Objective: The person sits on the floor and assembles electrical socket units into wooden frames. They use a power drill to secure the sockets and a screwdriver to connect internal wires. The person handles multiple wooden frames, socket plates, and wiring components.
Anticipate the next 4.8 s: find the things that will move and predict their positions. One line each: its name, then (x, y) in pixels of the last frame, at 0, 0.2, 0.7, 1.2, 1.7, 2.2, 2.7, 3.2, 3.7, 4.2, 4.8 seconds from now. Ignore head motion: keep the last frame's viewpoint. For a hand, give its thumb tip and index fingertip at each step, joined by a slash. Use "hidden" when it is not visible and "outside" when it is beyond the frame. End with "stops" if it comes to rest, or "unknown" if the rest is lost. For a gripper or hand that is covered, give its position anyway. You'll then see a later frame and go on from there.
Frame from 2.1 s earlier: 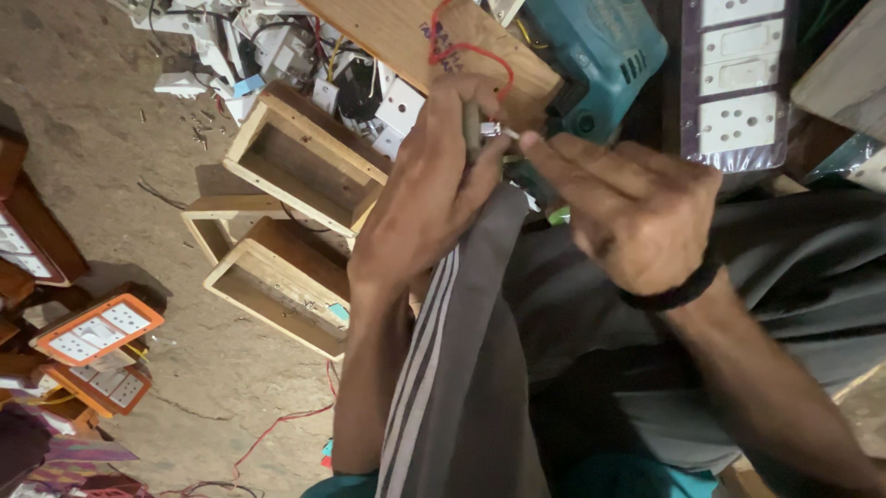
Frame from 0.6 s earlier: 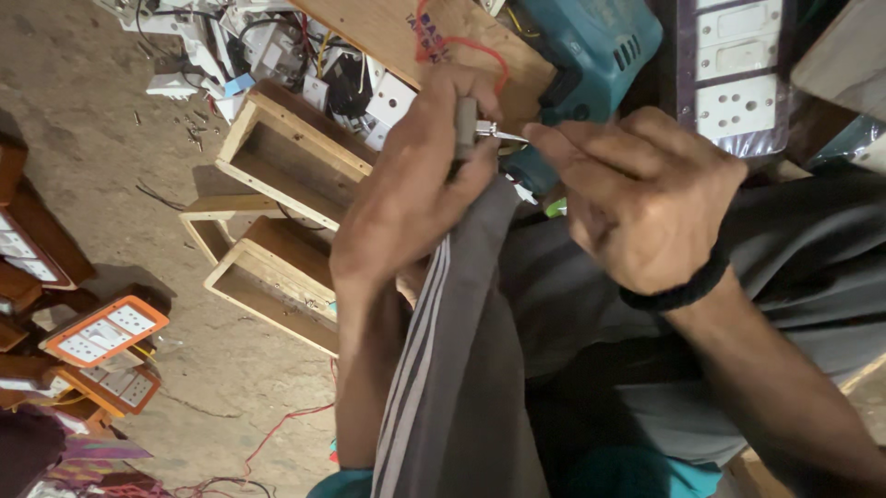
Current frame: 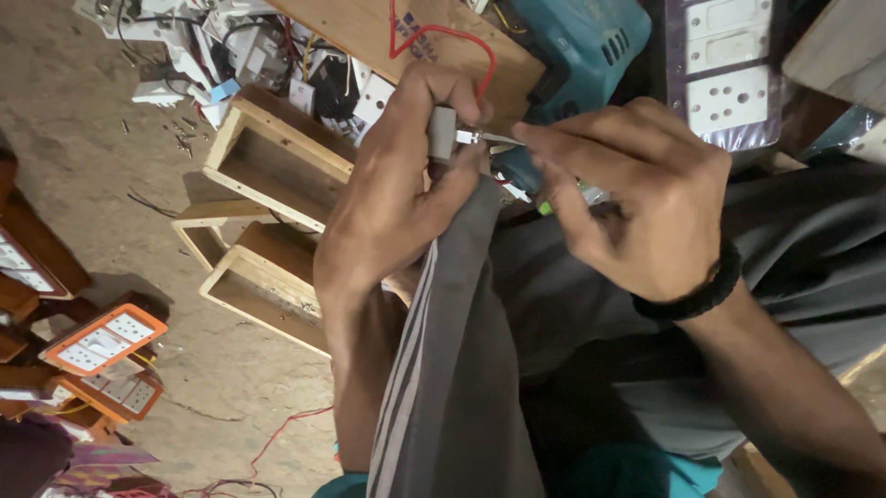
clear-handled tester screwdriver: (515, 142) (516, 144) (521, 146) (515, 147) (518, 131) (567, 103) (548, 77) (565, 79) (560, 117) (530, 173) (537, 173)
small grey switch module: (446, 134) (447, 136) (451, 140) (451, 143) (467, 126) (457, 136) (467, 147) (481, 151) (399, 132) stops
short red wire: (436, 29) (437, 30) (440, 29) (440, 33) (444, 29) (451, 31) (465, 35) (466, 37) (448, 20) (442, 31) (437, 26)
left hand: (478, 147)/(465, 115) (474, 151)/(468, 114) (483, 152)/(470, 127) (487, 150)/(480, 126) (495, 139)/(485, 106) (492, 155)/(481, 109) (492, 166)/(487, 130) (490, 172)/(502, 130) (425, 153)/(409, 109) (421, 157)/(396, 100) (425, 150)/(405, 108)
right hand: (546, 156)/(532, 129) (548, 163)/(536, 134) (556, 167)/(534, 135) (560, 164)/(537, 138) (561, 145)/(541, 128) (548, 123)/(548, 103) (526, 101)/(518, 117) (528, 86)/(518, 108) (558, 145)/(550, 76) (537, 183)/(533, 146) (539, 187)/(531, 150)

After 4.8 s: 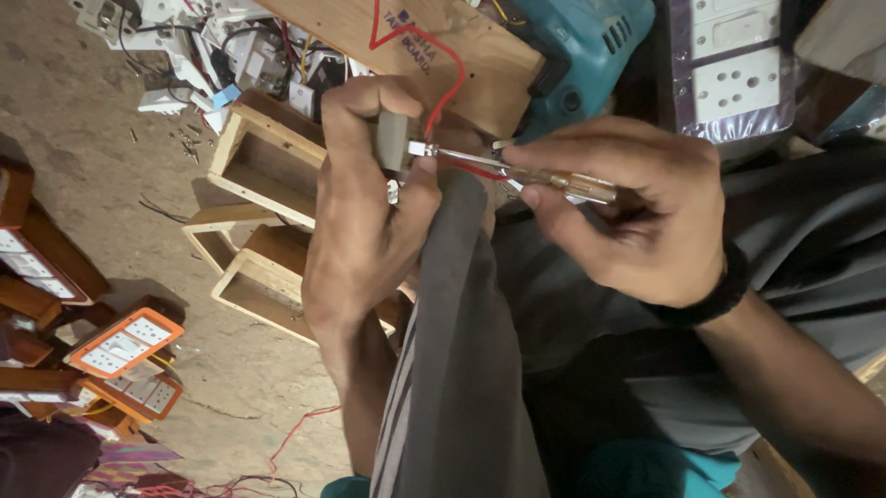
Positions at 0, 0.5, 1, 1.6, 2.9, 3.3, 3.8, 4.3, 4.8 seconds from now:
clear-handled tester screwdriver: (529, 174) (528, 173) (531, 171) (537, 130) (640, 28) (724, 82) (763, 79) hidden hidden
small grey switch module: (396, 142) (408, 147) (413, 146) (449, 169) hidden hidden hidden hidden hidden
short red wire: (424, 33) (423, 37) (425, 37) (441, 63) (489, 50) (550, 85) (523, 32) hidden hidden
left hand: (419, 156)/(395, 115) (427, 155)/(409, 110) (430, 158)/(411, 112) (467, 185)/(463, 133) (332, 125)/(268, 55) outside outside unknown
right hand: (533, 189)/(521, 151) (522, 191)/(518, 150) (522, 189)/(524, 149) (492, 143)/(509, 107) (596, 39)/(587, 60) (731, 93)/(696, 141) (742, 91)/(738, 23) unknown

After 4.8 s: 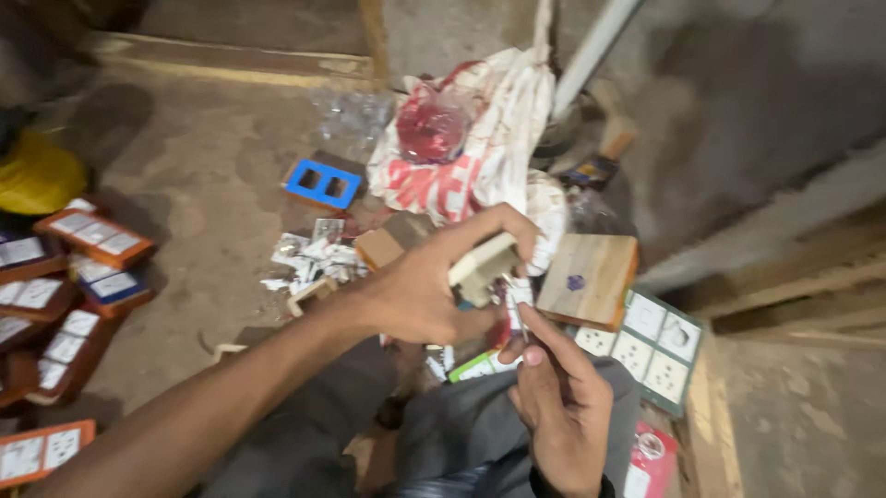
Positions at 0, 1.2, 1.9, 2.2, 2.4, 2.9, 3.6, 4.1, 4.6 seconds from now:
clear-handled tester screwdriver: (527, 346) (521, 343) (521, 350) (520, 349) (520, 352) (514, 337) (519, 341) (549, 334) (546, 333)
short red wire: (503, 329) (504, 327) (501, 346) (495, 348) (500, 337) (490, 340) (478, 343) hidden hidden
cream socket plate: (483, 266) (475, 270) (473, 278) (471, 280) (470, 285) (473, 294) (474, 279) (493, 292) (496, 301)
left hand: (490, 317)/(525, 264) (491, 317)/(496, 276) (489, 320)/(491, 281) (485, 323)/(489, 283) (483, 324)/(487, 289) (477, 329)/(489, 290) (476, 328)/(493, 283) (493, 337)/(509, 290) (499, 338)/(513, 292)
right hand: (535, 355)/(527, 312) (542, 339)/(513, 297) (542, 341)/(507, 301) (542, 342)/(507, 301) (541, 345)/(504, 302) (513, 358)/(512, 314) (514, 347)/(514, 308) (516, 327)/(513, 324) (513, 324)/(516, 319)

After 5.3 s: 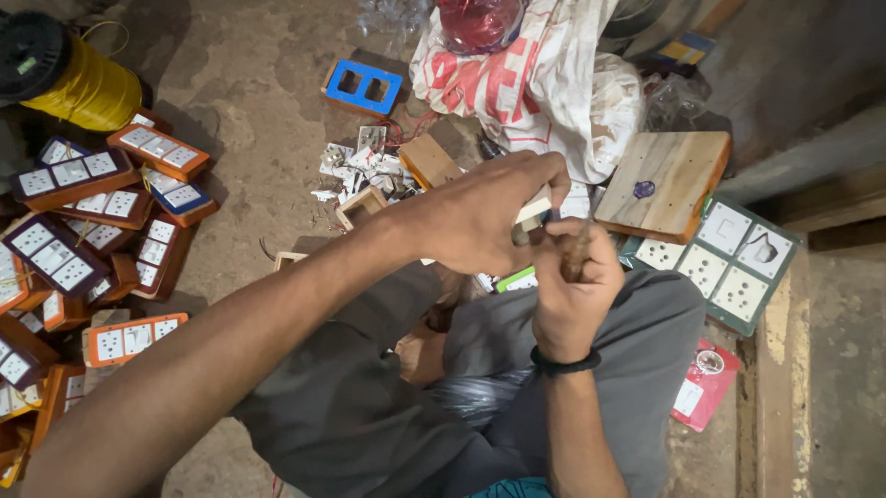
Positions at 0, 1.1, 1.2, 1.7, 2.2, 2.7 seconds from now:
clear-handled tester screwdriver: (577, 252) (564, 247) (561, 246) (512, 256) (541, 237) (537, 230)
cream socket plate: (530, 216) (534, 213) (535, 208) (467, 133) (463, 125) (467, 133)
left hand: (538, 253)/(552, 198) (530, 251)/(556, 197) (532, 252)/(556, 193) (519, 146)/(499, 86) (464, 48)/(473, 61) (454, 67)/(474, 67)
right hand: (543, 239)/(548, 232) (541, 243)/(541, 228) (534, 243)/(534, 230) (489, 256)/(486, 250) (519, 240)/(517, 236) (534, 234)/(525, 227)

